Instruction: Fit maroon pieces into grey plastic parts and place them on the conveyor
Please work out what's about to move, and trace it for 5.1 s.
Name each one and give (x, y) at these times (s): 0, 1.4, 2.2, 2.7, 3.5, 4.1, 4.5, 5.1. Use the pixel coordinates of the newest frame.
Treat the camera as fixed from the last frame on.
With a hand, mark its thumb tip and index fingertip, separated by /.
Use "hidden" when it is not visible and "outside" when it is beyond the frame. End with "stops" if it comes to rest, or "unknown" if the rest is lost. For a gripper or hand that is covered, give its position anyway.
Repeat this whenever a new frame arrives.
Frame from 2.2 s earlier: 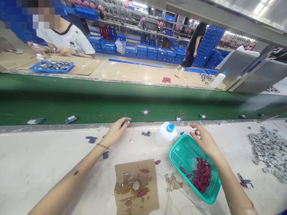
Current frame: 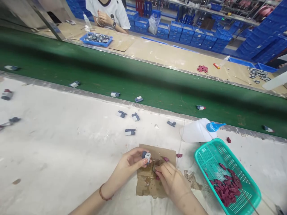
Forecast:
grey plastic part: (147, 156) (151, 170) (205, 138) (238, 118) stops
grey plastic part: (139, 99) (139, 99) (177, 111) (179, 119) (146, 156) (152, 163) (154, 166) (161, 107)
maroon plastic piece: (155, 170) (162, 169) (218, 134) (242, 119) stops
maroon plastic piece: hidden hidden hidden (235, 185) (155, 168) (160, 163) (159, 166) (166, 107)
left hand: (150, 159)/(148, 155) (153, 173)/(154, 168) (172, 111)/(173, 107) (171, 113)/(173, 115) (152, 161)/(153, 152) (152, 169)/(159, 161) (153, 172)/(162, 164) (158, 108)/(160, 103)
right hand: (159, 169)/(153, 174) (158, 170)/(154, 172) (214, 182)/(208, 177) (224, 181)/(216, 172) (156, 168)/(157, 179) (162, 166)/(161, 167) (158, 168)/(159, 172) (176, 158)/(171, 153)

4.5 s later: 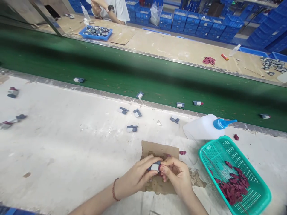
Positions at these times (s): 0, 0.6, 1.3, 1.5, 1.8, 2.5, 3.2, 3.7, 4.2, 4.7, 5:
grey plastic part: (155, 167) (165, 103) (250, 118) stops
grey plastic part: (180, 105) (180, 105) (180, 105) (180, 105) (211, 114) (177, 141) (151, 155) (153, 159) (155, 163) (162, 152) (143, 95)
maroon plastic piece: (161, 168) (169, 102) (205, 103) stops
maroon plastic piece: hidden hidden hidden hidden hidden (190, 176) (158, 166) (164, 163) (163, 164) (164, 152) (141, 95)
left hand: (156, 170)/(164, 161) (160, 104)/(162, 99) (184, 114)/(187, 112) (199, 115)/(204, 113) (198, 115)/(201, 115) (170, 138)/(167, 130) (154, 153)/(154, 144) (158, 162)/(156, 152) (161, 168)/(159, 157) (159, 152)/(158, 144) (139, 97)/(136, 93)
right hand: (160, 166)/(161, 170) (180, 156)/(174, 151) (176, 163)/(169, 161) (182, 174)/(173, 174) (231, 168)/(224, 162) (187, 169)/(186, 174) (158, 164)/(157, 173) (167, 157)/(168, 166) (163, 160)/(163, 169) (174, 163)/(168, 159) (222, 173)/(214, 168)

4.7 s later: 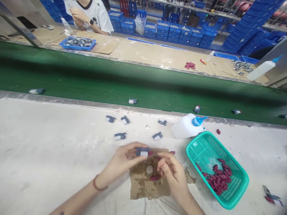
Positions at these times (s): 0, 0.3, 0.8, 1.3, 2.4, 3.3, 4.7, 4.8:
grey plastic part: (143, 152) (127, 102) (190, 111) stops
grey plastic part: (133, 102) (133, 102) (146, 104) (145, 120) (129, 154) (141, 170) (133, 102) (148, 105)
grey plastic part: (36, 91) (36, 91) (36, 91) (36, 91) (36, 91) (36, 91) (36, 91) (60, 94)
maroon plastic piece: (151, 153) (129, 101) (155, 105) (194, 111) stops
maroon plastic piece: hidden hidden hidden (187, 164) (146, 166) (150, 169) (138, 100) (139, 101)
left hand: (146, 154)/(146, 147) (126, 103)/(123, 100) (144, 106)/(144, 104) (144, 117)/(144, 124) (138, 156)/(140, 148) (143, 174)/(151, 167) (132, 104)/(133, 100) (128, 104)/(128, 99)
right hand: (161, 162)/(156, 160) (207, 165)/(201, 162) (215, 169)/(210, 165) (187, 166)/(184, 160) (151, 170)/(145, 172) (155, 166)/(153, 167) (187, 168)/(181, 167) (201, 170)/(195, 168)

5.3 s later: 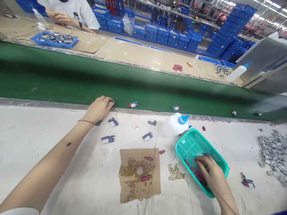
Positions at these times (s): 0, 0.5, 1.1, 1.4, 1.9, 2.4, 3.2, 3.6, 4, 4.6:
grey plastic part: (112, 102) (122, 144) (120, 158) (121, 161) (122, 160) (128, 166) (134, 168) (124, 108) (129, 103) (129, 103)
grey plastic part: (152, 122) (152, 122) (152, 122) (152, 122) (152, 122) (152, 122) (152, 122) (152, 122) (152, 122) (138, 133)
maroon plastic piece: hidden (165, 161) (137, 169) (137, 168) (137, 166) (136, 164) (143, 167) (131, 108) (134, 102) (134, 102)
left hand: (114, 103)/(115, 102) (127, 139)/(129, 139) (127, 160)/(130, 152) (128, 160)/(131, 154) (129, 163)/(132, 159) (134, 169)/(137, 164) (135, 171)/(137, 165) (127, 109)/(125, 108) (139, 122)/(143, 118) (139, 131)/(140, 134)
right hand: (197, 160)/(195, 162) (166, 159)/(165, 159) (140, 168)/(140, 179) (142, 167)/(141, 179) (141, 166)/(142, 173) (139, 161)/(144, 167) (151, 166)/(149, 170) (194, 169)/(190, 169) (191, 163)/(189, 157) (152, 159)/(155, 162)

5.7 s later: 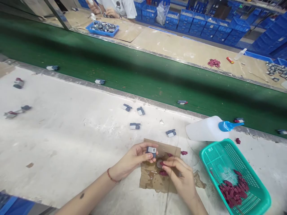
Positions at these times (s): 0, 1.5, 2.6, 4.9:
grey plastic part: (152, 152) (156, 111) (249, 125) (249, 125)
grey plastic part: (100, 82) (100, 82) (138, 95) hidden
maroon plastic piece: (162, 164) (161, 113) (256, 127) (256, 127)
maroon plastic piece: hidden hidden (204, 169) (155, 169)
left hand: (154, 154)/(157, 148) (159, 113)/(157, 109) (141, 94)/(136, 95) unknown
right hand: (164, 165)/(161, 166) (228, 182)/(222, 178) (207, 170)/(199, 163) (155, 171)/(155, 176)

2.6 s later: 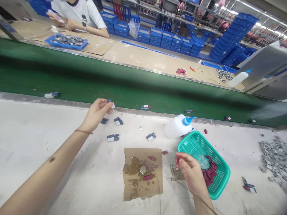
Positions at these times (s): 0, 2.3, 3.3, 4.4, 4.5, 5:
grey plastic part: (110, 105) hidden (136, 170) (154, 169) (156, 170) (157, 118)
maroon plastic piece: (178, 159) (153, 185) (141, 170) (163, 169) (165, 170) (163, 119)
right hand: (179, 159)/(175, 155) (138, 175)/(139, 180) (147, 165)/(145, 166) (154, 167)/(150, 171) (154, 167)/(150, 171) (192, 163)/(188, 163)

